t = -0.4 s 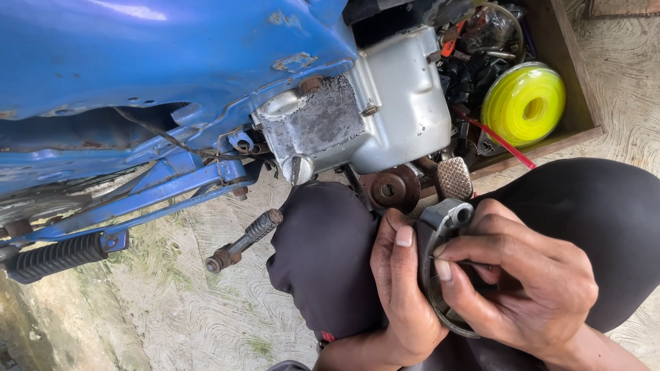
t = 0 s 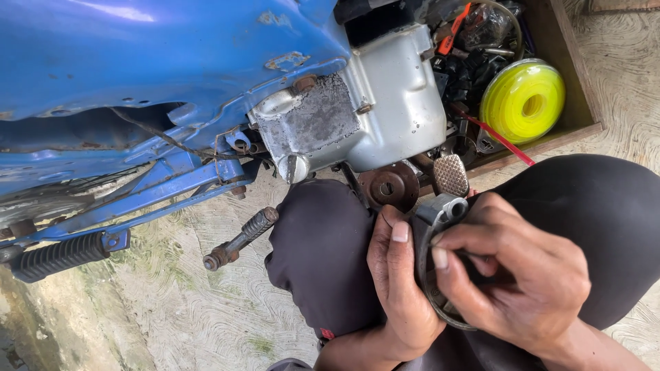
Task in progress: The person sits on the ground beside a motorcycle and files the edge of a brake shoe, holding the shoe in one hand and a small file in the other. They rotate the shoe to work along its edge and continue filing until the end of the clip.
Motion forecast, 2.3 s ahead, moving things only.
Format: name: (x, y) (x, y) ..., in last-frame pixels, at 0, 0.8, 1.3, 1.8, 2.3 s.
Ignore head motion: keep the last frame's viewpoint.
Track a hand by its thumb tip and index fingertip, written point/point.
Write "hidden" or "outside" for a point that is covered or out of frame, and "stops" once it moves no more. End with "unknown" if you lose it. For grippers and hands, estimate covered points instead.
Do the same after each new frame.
small thin metal file: (431, 244) (427, 258) (427, 265) (427, 277) (423, 272)
left hand: (400, 238)/(419, 214) (399, 233)/(418, 217) (403, 230)/(426, 235) (404, 227)/(429, 230) (400, 229)/(416, 230)
right hand: (441, 250)/(446, 248) (436, 265)/(437, 261) (436, 268)/(435, 262) (432, 279)/(436, 270) (432, 273)/(434, 267)

